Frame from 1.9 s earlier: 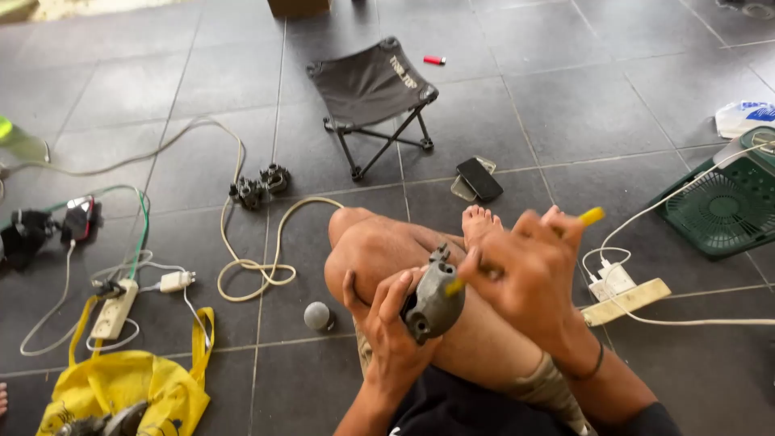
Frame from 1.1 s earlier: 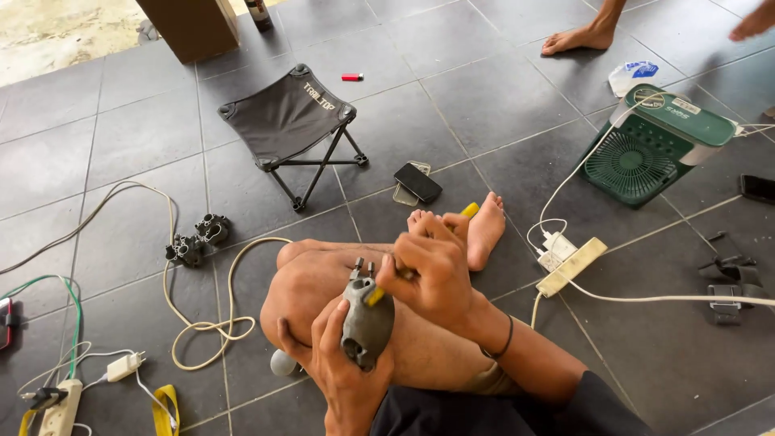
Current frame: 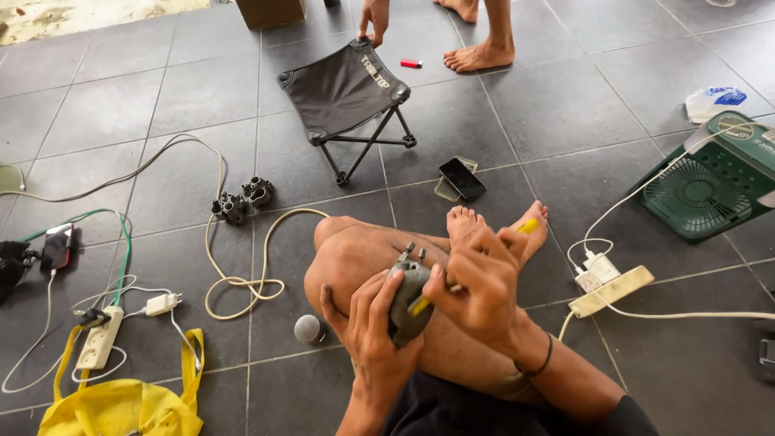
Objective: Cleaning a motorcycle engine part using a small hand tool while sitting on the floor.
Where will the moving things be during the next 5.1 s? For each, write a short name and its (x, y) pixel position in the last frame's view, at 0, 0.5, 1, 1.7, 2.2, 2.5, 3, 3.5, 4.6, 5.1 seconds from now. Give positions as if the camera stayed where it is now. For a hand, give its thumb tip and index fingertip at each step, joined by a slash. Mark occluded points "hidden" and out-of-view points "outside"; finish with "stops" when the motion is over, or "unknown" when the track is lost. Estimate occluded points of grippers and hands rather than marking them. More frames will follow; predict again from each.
grey metal engine part: (408, 303) (402, 306) (399, 315) (384, 289) (367, 293) (366, 280) (358, 286) (354, 283) (354, 286) (353, 272)
small yellow-handled brush: (473, 266) (465, 257) (457, 274) (457, 273) (432, 260) (422, 262) (415, 246) (420, 225) (413, 240) (398, 266)
left hand: (404, 308)/(399, 276) (412, 307)/(387, 282) (422, 325)/(402, 274) (404, 291)/(373, 258) (385, 289)/(358, 250) (382, 291)/(359, 246) (375, 288)/(356, 244) (371, 290)/(352, 245) (366, 284)/(349, 242) (374, 285)/(349, 244)
right hand: (438, 261)/(464, 295) (433, 251)/(459, 283) (416, 271)/(444, 299) (406, 273)/(436, 298) (375, 258)/(393, 276) (369, 266)/(393, 280) (359, 260)/(381, 273) (363, 249)/(386, 255) (357, 252)/(386, 264) (350, 275)/(376, 287)

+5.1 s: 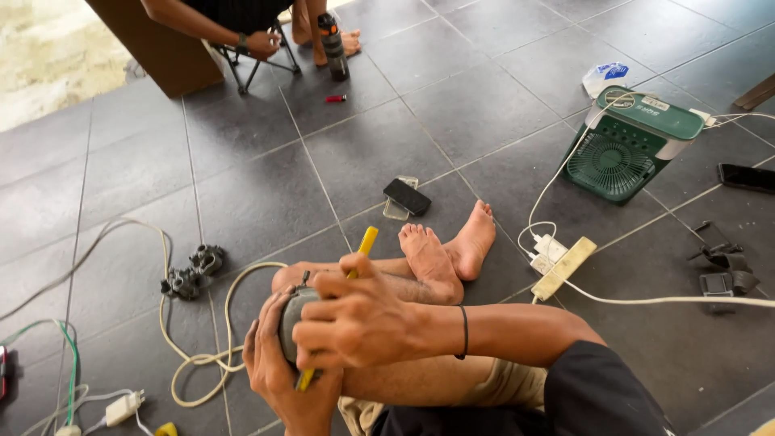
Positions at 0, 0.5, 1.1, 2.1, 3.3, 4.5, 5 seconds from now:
small yellow-handled brush: (338, 309) (331, 312) (342, 304) (340, 300) (365, 230) (459, 192) (374, 330)
right hand: (289, 330)/(320, 334) (280, 339)/(316, 336) (288, 335)/(319, 333) (288, 318)/(314, 318) (335, 237)/(339, 252) (455, 184)/(449, 191) (365, 344)/(345, 340)

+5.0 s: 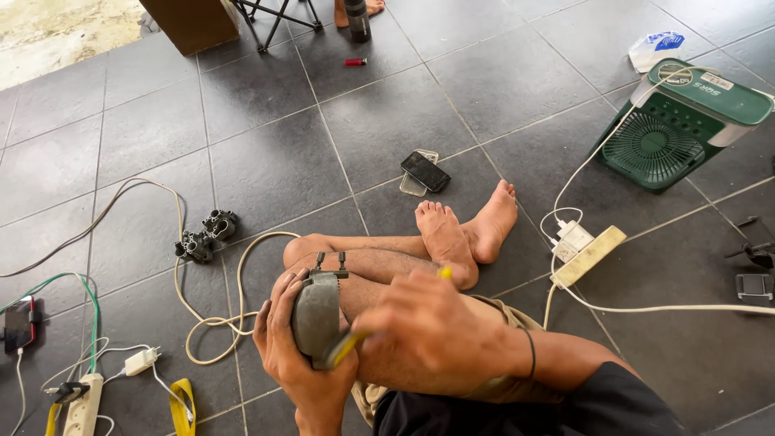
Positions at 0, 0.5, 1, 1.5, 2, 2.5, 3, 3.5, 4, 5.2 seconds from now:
grey metal engine part: (316, 317) (315, 317) (318, 316) (319, 318) (316, 318) (312, 318) (314, 326) (317, 332) stops
small yellow-handled brush: (390, 315) (385, 340) (400, 321) (406, 316) (397, 338) (394, 322) (396, 314) (401, 337) (406, 337) (407, 320)
left hand: (337, 318)/(301, 285) (340, 325)/(299, 286) (342, 323)/(300, 284) (337, 326)/(298, 288) (341, 327)/(298, 288) (332, 328)/(295, 288) (336, 329)/(299, 296) (341, 336)/(303, 302) (342, 338)/(306, 301) (339, 336)/(302, 307)
right hand: (379, 329)/(358, 324) (347, 351)/(348, 342) (360, 355)/(356, 343) (366, 348)/(363, 335) (351, 368)/(369, 351) (356, 347)/(357, 336) (361, 340)/(362, 329) (364, 358)/(362, 342) (367, 351)/(366, 337) (365, 346)/(376, 340)

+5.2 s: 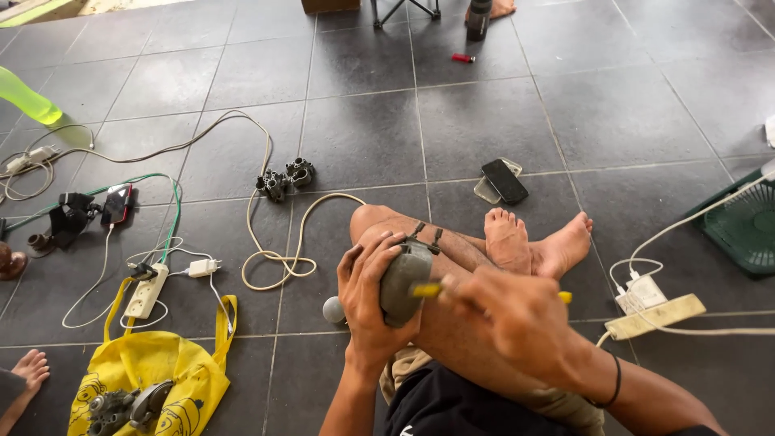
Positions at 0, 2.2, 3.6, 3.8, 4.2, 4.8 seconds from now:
grey metal engine part: (406, 280) (513, 32) (624, 101) (581, 77) (524, 135) (524, 178)
small yellow-handled brush: (490, 294) outside outside outside (631, 15) (613, 120)
left hand: (419, 289)/(398, 250) (497, 31)/(460, 181) (502, 33)/(565, 55) (541, 14)/(596, 54) (499, 77)/(536, 110) (510, 129)/(539, 164)
right hand: (444, 304)/(454, 303) outside/(541, 19) (612, 9)/(584, 42) outside outside/(606, 51) (550, 126)/(586, 144)

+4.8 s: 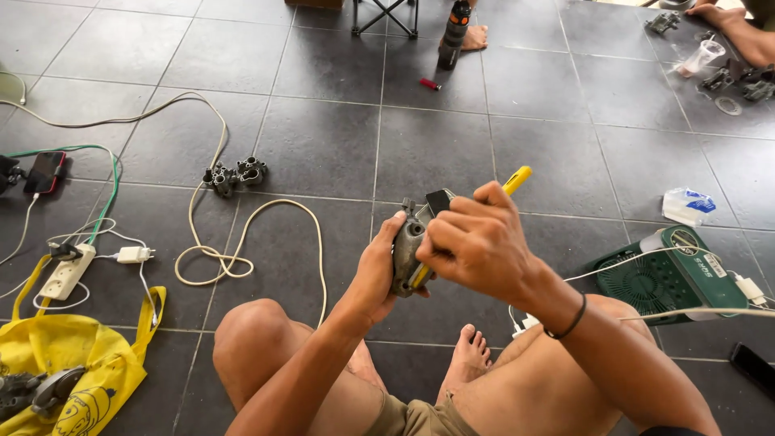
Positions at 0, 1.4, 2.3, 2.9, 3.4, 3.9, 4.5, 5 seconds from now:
grey metal engine part: (409, 252) (408, 252) (351, 234) (364, 208) (358, 210) (377, 216) (428, 248) (428, 258)
small yellow-handled brush: (470, 228) (470, 228) (461, 240) (494, 124) (596, 388) (476, 422) (507, 203) (520, 193)
left hand: (404, 209)/(424, 242) (403, 217)/(416, 244) (320, 193)/(354, 214) (340, 167)/(368, 186) (334, 175)/(360, 184) (367, 180)/(378, 190) (416, 203)/(452, 227) (421, 209)/(445, 237)
right hand: (425, 222)/(448, 243) (427, 224)/(441, 242) (444, 233)/(446, 215) (455, 115)/(479, 136) (452, 368)/(505, 382) (431, 418)/(435, 433) (427, 252)/(477, 224) (431, 248)/(476, 218)

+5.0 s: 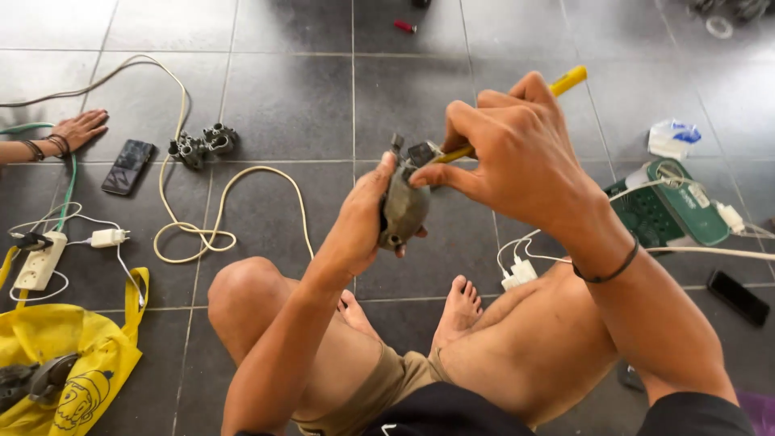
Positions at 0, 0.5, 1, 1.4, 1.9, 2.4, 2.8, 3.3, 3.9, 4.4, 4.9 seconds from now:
grey metal engine part: (404, 206) (404, 209) (396, 209) (396, 211) (383, 202) (380, 218) (382, 214) (377, 229) (384, 231) (389, 231) (380, 226)
small yellow-handled brush: (499, 125) (477, 175) (464, 184) (488, 149) (468, 173) (458, 189) (453, 188) (455, 181) (463, 179) (477, 158) (444, 188)
left hand: (393, 153)/(422, 182) (393, 166)/(421, 202) (383, 154)/(421, 189) (377, 156)/(421, 181) (368, 152)/(408, 185) (381, 167)/(392, 197) (386, 168)/(396, 198) (384, 171)/(399, 206) (392, 174)/(404, 215) (391, 172)/(407, 207) (393, 170)/(406, 207)
right hand: (406, 194)/(453, 158) (405, 240)/(455, 207) (402, 245)/(443, 209) (413, 224)/(455, 188) (400, 246)/(445, 209) (387, 259)/(438, 220) (389, 233)/(435, 213) (393, 191)/(432, 214) (395, 193)/(432, 217) (401, 177)/(443, 203) (383, 199)/(422, 219)

